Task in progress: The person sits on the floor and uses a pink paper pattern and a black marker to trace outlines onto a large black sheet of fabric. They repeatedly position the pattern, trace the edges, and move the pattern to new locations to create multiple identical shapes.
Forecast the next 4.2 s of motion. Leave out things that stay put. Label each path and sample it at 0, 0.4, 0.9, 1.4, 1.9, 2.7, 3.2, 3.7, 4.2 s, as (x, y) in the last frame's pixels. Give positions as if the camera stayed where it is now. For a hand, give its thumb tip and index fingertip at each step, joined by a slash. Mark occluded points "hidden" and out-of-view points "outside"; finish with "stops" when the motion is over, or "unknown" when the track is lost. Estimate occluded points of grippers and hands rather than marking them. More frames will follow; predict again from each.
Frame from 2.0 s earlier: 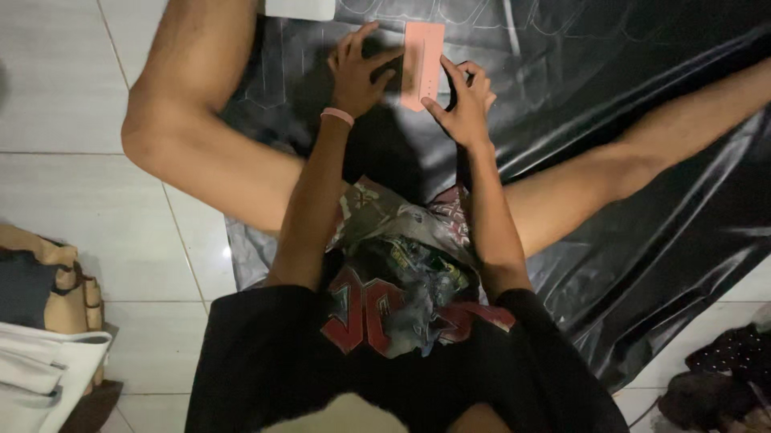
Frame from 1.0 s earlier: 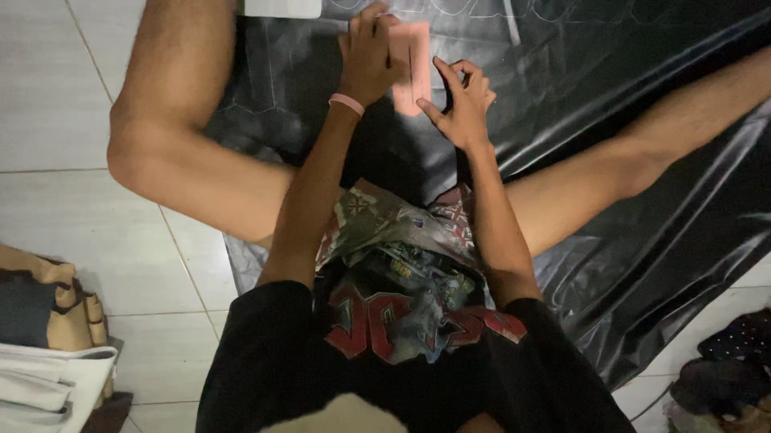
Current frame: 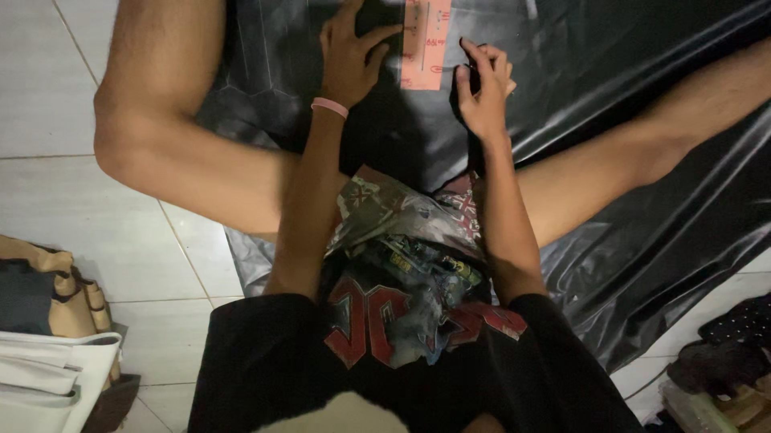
thin black marker: hidden (477, 61) (475, 63) (474, 63) (474, 63) (476, 63) outside outside (459, 1)
left hand: (385, 45)/(396, 28) (383, 46)/(399, 30) (383, 47)/(397, 31) (385, 48)/(397, 33) (385, 48)/(397, 35) (402, 69)/(402, 37) (403, 59)/(423, 25) stops
right hand: (457, 70)/(465, 42) (430, 91)/(446, 50) (428, 94)/(443, 53) (429, 97)/(443, 54) (428, 94)/(444, 52) (434, 98)/(449, 57) outside outside (478, 6)/(467, 2)

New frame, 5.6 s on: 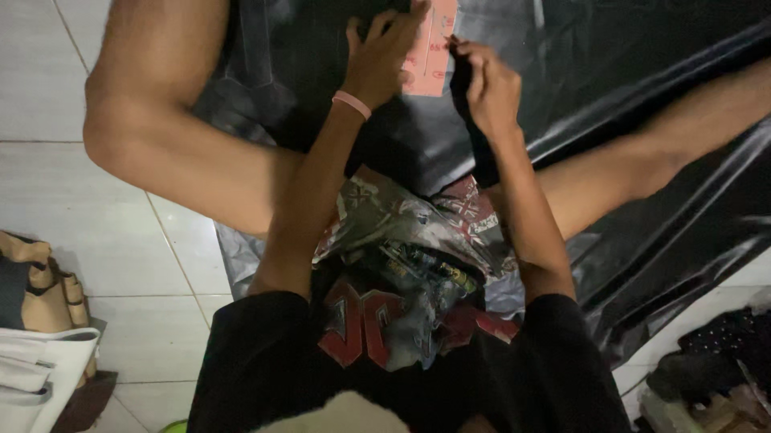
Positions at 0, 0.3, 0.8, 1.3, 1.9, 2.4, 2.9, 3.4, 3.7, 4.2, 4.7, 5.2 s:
pink paper pattern: (429, 46) (430, 44) (432, 43) (429, 43) (447, 54) (473, 49) (474, 48) (474, 47) (473, 47) (471, 49) (476, 48) (474, 44)
thin black marker: (454, 43) (456, 33) (461, 17) (442, 20) (479, 21) (519, 50) (516, 55) (515, 55) (514, 55) (489, 3) (510, 3) (500, 52)
left hand: (411, 73)/(424, 7) (409, 71)/(423, 38) (408, 70)/(424, 42) (408, 74)/(425, 45) (429, 83)/(443, 50) (450, 81)/(467, 48) (453, 81)/(468, 49) (453, 82)/(468, 50) (452, 83)/(468, 49) (451, 84)/(468, 48) (455, 76)/(480, 39) (453, 75)/(480, 36)
right hand: (474, 58)/(461, 51) (479, 38)/(467, 35) (481, 21)/(471, 18) (459, 19)/(446, 18) (514, 25)/(493, 24) (567, 65)/(547, 57) (559, 66)/(538, 58) (555, 64)/(534, 59) (553, 63)/(533, 57) (513, 11)/(499, 4) (529, 6)/(520, 3) (509, 81)/(504, 49)

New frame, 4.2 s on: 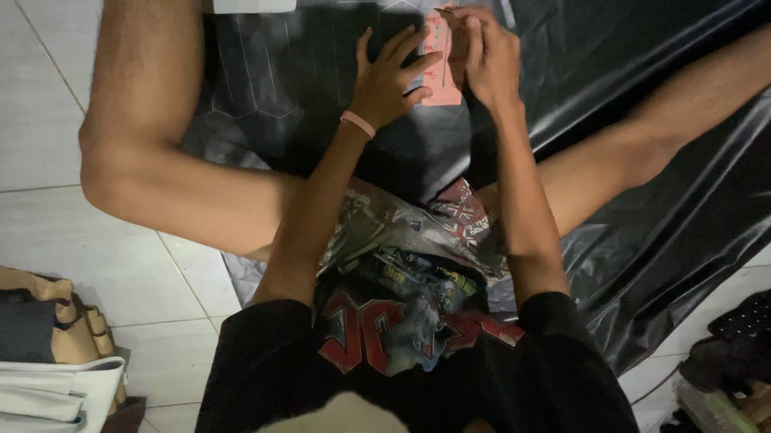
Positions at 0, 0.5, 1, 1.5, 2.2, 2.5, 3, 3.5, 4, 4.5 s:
thin black marker: (448, 12) (470, 9) (468, 57) (433, 109) (450, 87) (469, 50) (476, 30) (452, 40) (461, 30) (447, 23)
left hand: (428, 92)/(438, 56) (430, 84)/(449, 46) (430, 83)/(448, 43) (430, 81)/(450, 41) (430, 85)/(431, 24) (428, 87)/(429, 29) (430, 86)/(430, 26) (430, 85)/(427, 25) (431, 89)/(434, 37) (431, 89)/(427, 42)
right hand: (472, 17)/(459, 12) (489, 9)/(480, 8) (482, 83)/(472, 53) (441, 121)/(436, 116) (457, 96)/(454, 94) (491, 53)/(480, 51) (496, 31)/(485, 30) (466, 37)/(459, 38) (480, 33)/(464, 31) (474, 31)/(466, 25)

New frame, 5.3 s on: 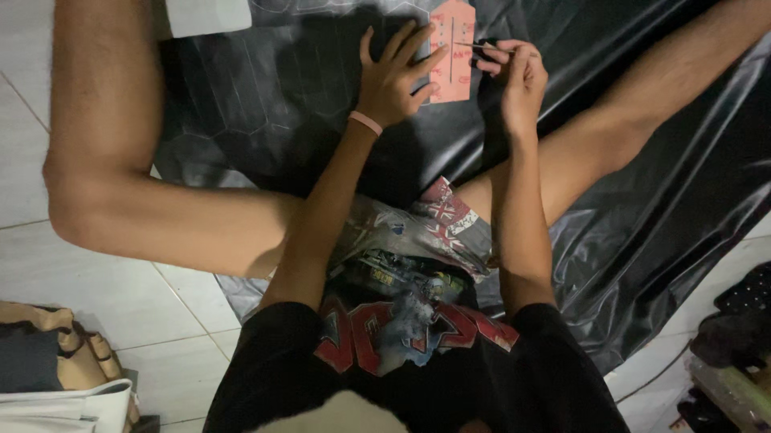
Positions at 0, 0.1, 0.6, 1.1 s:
thin black marker: (479, 46) (480, 44) (479, 44) (479, 26)
right hand: (525, 47)/(503, 45) (527, 47)/(505, 45) (526, 46)/(503, 44) (511, 30)/(492, 26)

